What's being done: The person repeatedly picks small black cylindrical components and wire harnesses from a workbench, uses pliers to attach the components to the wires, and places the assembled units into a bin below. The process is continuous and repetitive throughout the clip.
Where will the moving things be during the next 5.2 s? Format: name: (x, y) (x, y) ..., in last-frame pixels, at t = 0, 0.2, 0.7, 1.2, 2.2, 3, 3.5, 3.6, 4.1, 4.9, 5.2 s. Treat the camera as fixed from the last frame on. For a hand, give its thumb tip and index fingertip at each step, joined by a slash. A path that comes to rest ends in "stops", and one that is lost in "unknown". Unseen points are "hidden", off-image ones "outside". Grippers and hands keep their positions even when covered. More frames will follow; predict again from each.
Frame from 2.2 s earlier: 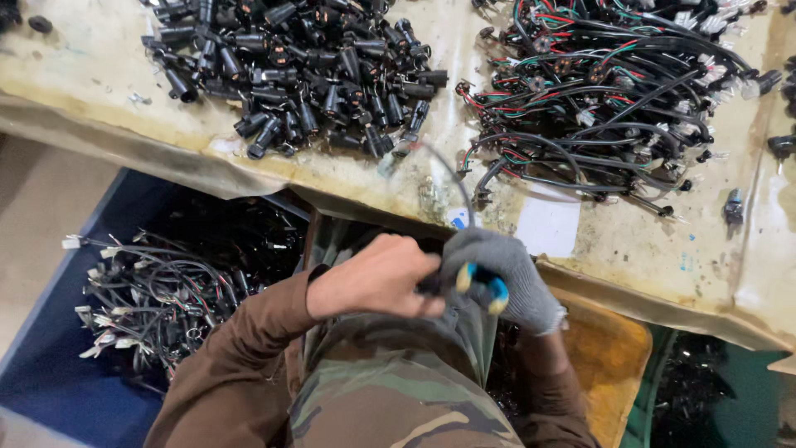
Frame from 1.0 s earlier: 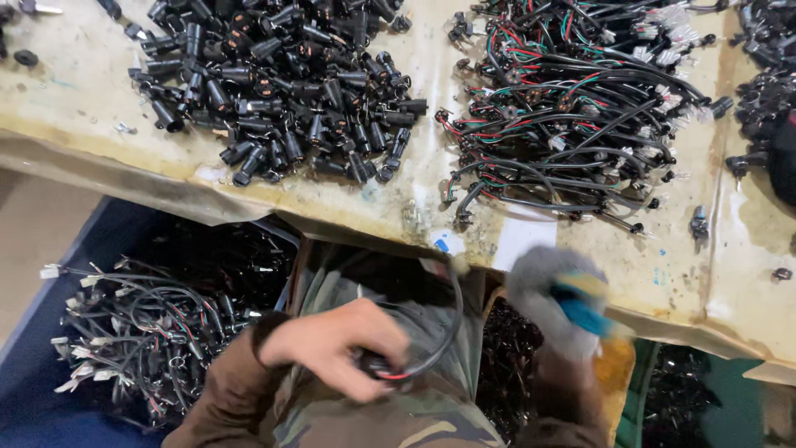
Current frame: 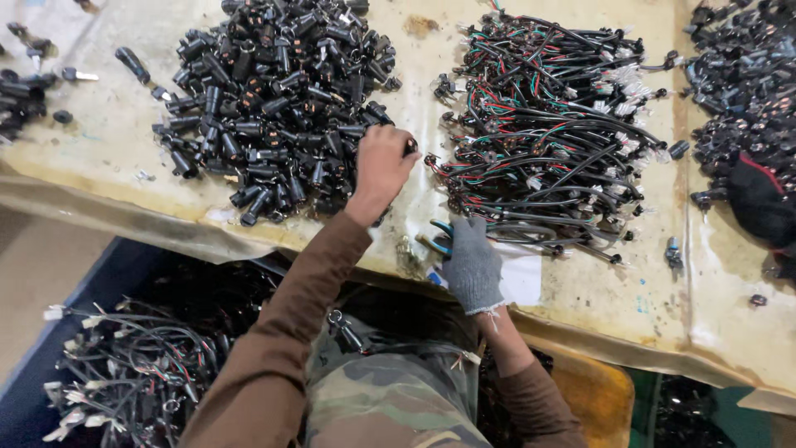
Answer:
blue-handled pliers: (440, 239) (434, 244) (514, 325) (466, 348) (539, 357) (470, 356) (464, 369) (462, 372) (456, 367) (465, 338) (461, 340)
black cylindrical lock barrel: (405, 146) (371, 176) (400, 293) (412, 334) (431, 378) (411, 334) (411, 341) (411, 343) (413, 336) (415, 326) (416, 329)
black wire harness: (516, 224) (507, 232) (501, 255) (458, 264) (463, 308) (448, 289) (450, 291) (449, 291) (448, 290) (459, 280) (454, 283)
left hand: (419, 155)/(411, 141) (390, 181)/(373, 163) (409, 308)/(418, 308) (439, 357)/(424, 333) (449, 403)/(441, 381) (426, 362)/(430, 327) (410, 362)/(411, 338) (409, 365)/(409, 339) (409, 350)/(414, 330) (422, 349)/(418, 322) (423, 355)/(421, 327)
right hand: (449, 256)/(454, 228) (444, 256)/(448, 241) (458, 298)/(476, 289) (446, 351)/(448, 328) (545, 371)/(511, 382) (435, 353)/(440, 330) (434, 362)/(436, 340) (432, 360)/(435, 341) (430, 335)/(433, 338) (434, 338)/(441, 326) (429, 342)/(439, 328)

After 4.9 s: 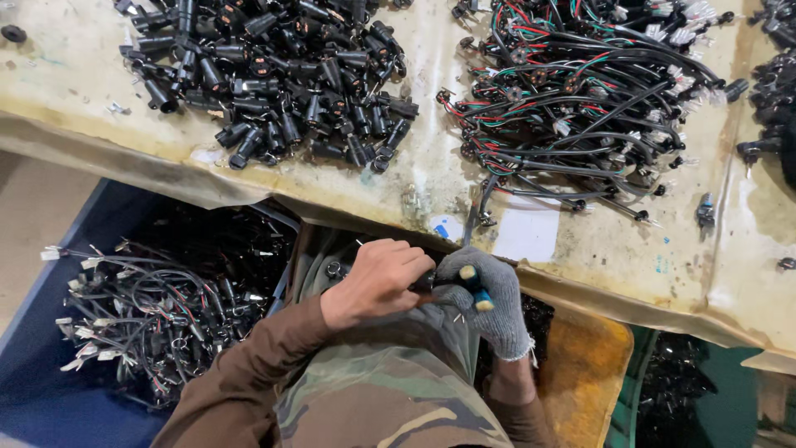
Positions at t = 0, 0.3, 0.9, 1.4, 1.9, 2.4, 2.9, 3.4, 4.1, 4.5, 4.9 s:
blue-handled pliers: (474, 287) (470, 289) (566, 321) (544, 322) (474, 296) (473, 311) (495, 304) (720, 340) (649, 321) (445, 88) (663, 177)
black cylindrical lock barrel: (423, 281) (423, 284) (430, 297) (437, 295) (434, 280) (433, 305) (436, 295) (661, 297) hidden hidden hidden
black wire harness: (470, 227) (465, 229) (473, 259) (478, 257) (457, 228) (449, 239) (450, 236) (568, 281) hidden hidden hidden
black cylindrical lock barrel: hidden hidden hidden hidden hidden hidden (407, 99) (407, 99) (410, 74) (392, 71) (346, 223)
black wire harness: hidden hidden hidden hidden hidden hidden hidden hidden hidden (543, 85) (631, 96)
left hand: (427, 297)/(424, 271) (429, 304)/(427, 275) (447, 311)/(452, 291) (453, 315)/(451, 287) (442, 293)/(444, 268) (436, 323)/(424, 297) (443, 308)/(441, 285) (437, 181)/(432, 131) (419, 111)/(425, 82) (407, 87)/(396, 52) (380, 230)/(353, 208)
right hand: (441, 288)/(449, 275) (435, 291)/(447, 277) (601, 359)/(546, 329) (486, 314)/(504, 309) (448, 300)/(456, 278) (448, 300)/(451, 293) (452, 309)/(472, 284) (657, 295)/(676, 278) (610, 252)/(629, 252) (452, 101)/(459, 90) (644, 130)/(621, 140)

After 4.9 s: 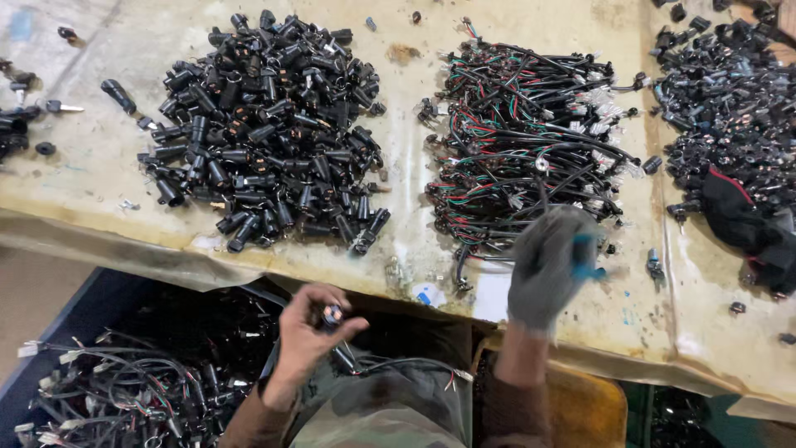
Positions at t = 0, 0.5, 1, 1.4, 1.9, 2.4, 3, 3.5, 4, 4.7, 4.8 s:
blue-handled pliers: (582, 258) (401, 265) (403, 262) (431, 336) (498, 363) (495, 395) (512, 233) (412, 267) (419, 264) (432, 352) (434, 331)
black cylindrical lock barrel: (328, 314) (397, 331) (389, 322) (385, 341) (399, 362) (416, 392) (360, 360) (344, 362) hidden hidden hidden
black wire harness: (545, 199) (455, 205) (445, 220) (416, 260) (419, 294) (431, 308) (416, 369) (414, 375) (414, 375) hidden hidden
black cylindrical lock barrel: hidden (368, 228) (368, 228) (368, 228) (368, 228) (368, 228) (368, 228) (384, 228) (383, 310) (395, 365) (390, 348)
black wire harness: hidden hidden hidden hidden hidden hidden hidden (497, 226) (486, 228) (416, 278) (412, 273)
left hand: (359, 318)/(335, 300) (386, 332)/(405, 329) (414, 337)/(408, 320) (411, 363)/(415, 328) (420, 374)/(410, 362) (441, 414)/(448, 381) (362, 385)/(376, 359) (389, 237)/(382, 220) (385, 312)/(402, 310) (411, 381)/(407, 357) (410, 372)/(400, 350)
right hand: (560, 223)/(544, 231) (397, 280)/(401, 246) (396, 270)/(403, 250) (403, 344)/(413, 324) (452, 357)/(461, 351) (469, 406)/(459, 398) (496, 223)/(495, 228) (420, 276)/(417, 249) (429, 275)/(427, 258) (419, 362)/(413, 339) (404, 344)/(406, 327)

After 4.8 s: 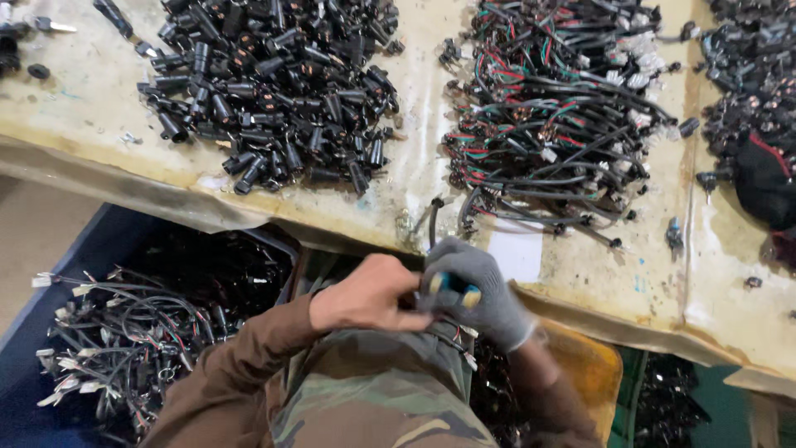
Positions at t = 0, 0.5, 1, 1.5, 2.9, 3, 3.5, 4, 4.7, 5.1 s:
blue-handled pliers: (453, 287) (531, 315) (537, 331) (491, 297) (432, 230) (432, 234) (455, 309) (533, 317) (493, 190) (483, 206)
black cylindrical lock barrel: (409, 300) (437, 348) (426, 342) (416, 323) hidden hidden hidden hidden hidden hidden
black wire harness: (433, 227) (448, 275) (444, 273) (440, 247) (410, 322) (410, 322) hidden hidden hidden hidden
black cylindrical lock barrel: hidden hidden hidden hidden (395, 206) (399, 224) (415, 320) (432, 346) (356, 343) (341, 316)
black wire harness: hidden hidden hidden hidden (503, 168) (502, 173) (424, 236) (420, 269) (413, 365) (414, 325)
left hand: (422, 326)/(413, 303) (444, 371)/(436, 347) (444, 368)/(439, 345) (437, 347)/(434, 327) (411, 225)/(399, 199) (421, 234)/(418, 213) (426, 344)/(421, 319) (443, 362)/(429, 343) (372, 369)/(381, 358) (358, 257)/(354, 233)
right hand: (420, 298)/(423, 281) (568, 325)/(509, 327) (532, 334)/(499, 343) (479, 302)/(467, 310) (429, 241)/(435, 224) (427, 240)/(436, 221) (431, 330)/(438, 302) (553, 329)/(510, 326) (476, 187)/(489, 176) (466, 205)/(480, 194)

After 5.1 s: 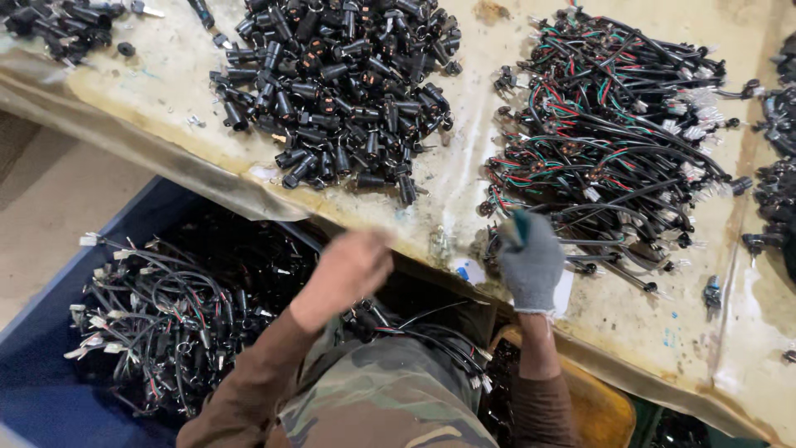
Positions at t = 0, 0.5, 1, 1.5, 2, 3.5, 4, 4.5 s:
blue-handled pliers: (516, 229) (649, 281) (464, 231) (523, 302) (465, 317) (597, 377) (556, 261) (447, 246)
black cylindrical lock barrel: (369, 180) (375, 189) (407, 240) (431, 281) (428, 327) hidden hidden hidden
black wire harness: hidden (546, 251) (544, 172) (513, 225) (440, 239) hidden hidden hidden
black cylindrical lock barrel: hidden hidden hidden hidden hidden (442, 119) (433, 152) (422, 257)
left hand: (386, 264)/(386, 240) (375, 202)/(369, 178) (384, 226)/(415, 245) (448, 301)/(453, 280) (423, 347)/(414, 324) (451, 159)/(441, 134) (452, 171)/(441, 147) (425, 259)/(432, 256)
right hand: (499, 225)/(515, 217) (614, 242)/(617, 242) (466, 246)/(473, 221) (474, 291)/(482, 281) (444, 334)/(449, 310) (571, 359)/(583, 360) (550, 248)/(548, 241) (451, 258)/(455, 233)

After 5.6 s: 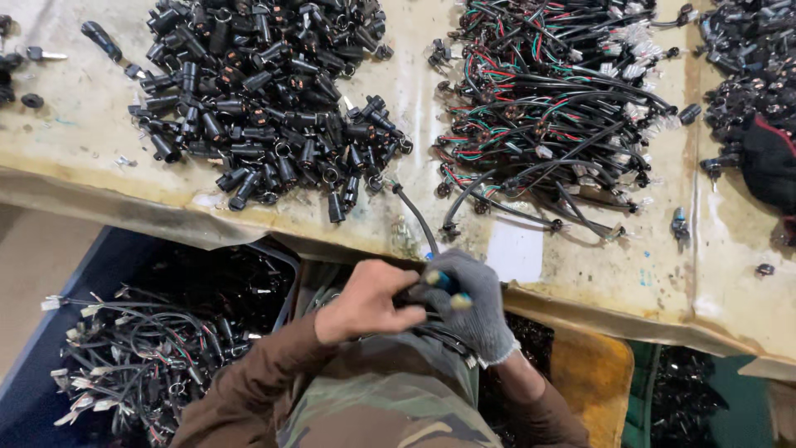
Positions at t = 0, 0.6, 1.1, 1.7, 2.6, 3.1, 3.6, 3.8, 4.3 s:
blue-handled pliers: (446, 287) (505, 317) (438, 182) (466, 214) (463, 249) (450, 307) (539, 329) (548, 343) (502, 258)
black cylindrical lock barrel: (405, 296) (426, 341) (363, 320) hidden hidden hidden hidden hidden hidden
black wire harness: (419, 221) (414, 256) (417, 336) (419, 331) hidden hidden hidden hidden hidden
black cylindrical lock barrel: hidden hidden hidden (357, 132) (405, 258) (414, 310) (434, 345) (437, 361) (355, 351)
black wire harness: hidden hidden hidden (504, 115) (515, 180) (418, 243) (433, 264) (440, 270) (420, 366)
left hand: (420, 311)/(407, 295) (441, 363)/(440, 337) (363, 343)/(372, 315) (396, 167)/(378, 152) (409, 258)/(418, 258) (422, 335)/(416, 310) (447, 356)/(449, 334) (452, 380)/(455, 357) (368, 381)/(385, 362)
right hand: (417, 293)/(431, 279) (490, 322)/(473, 331) (430, 189)/(441, 177) (450, 221)/(440, 203) (464, 254)/(466, 235) (435, 318)/(435, 294) (553, 351)/(512, 336) (527, 354)/(502, 354) (487, 244)/(483, 233)

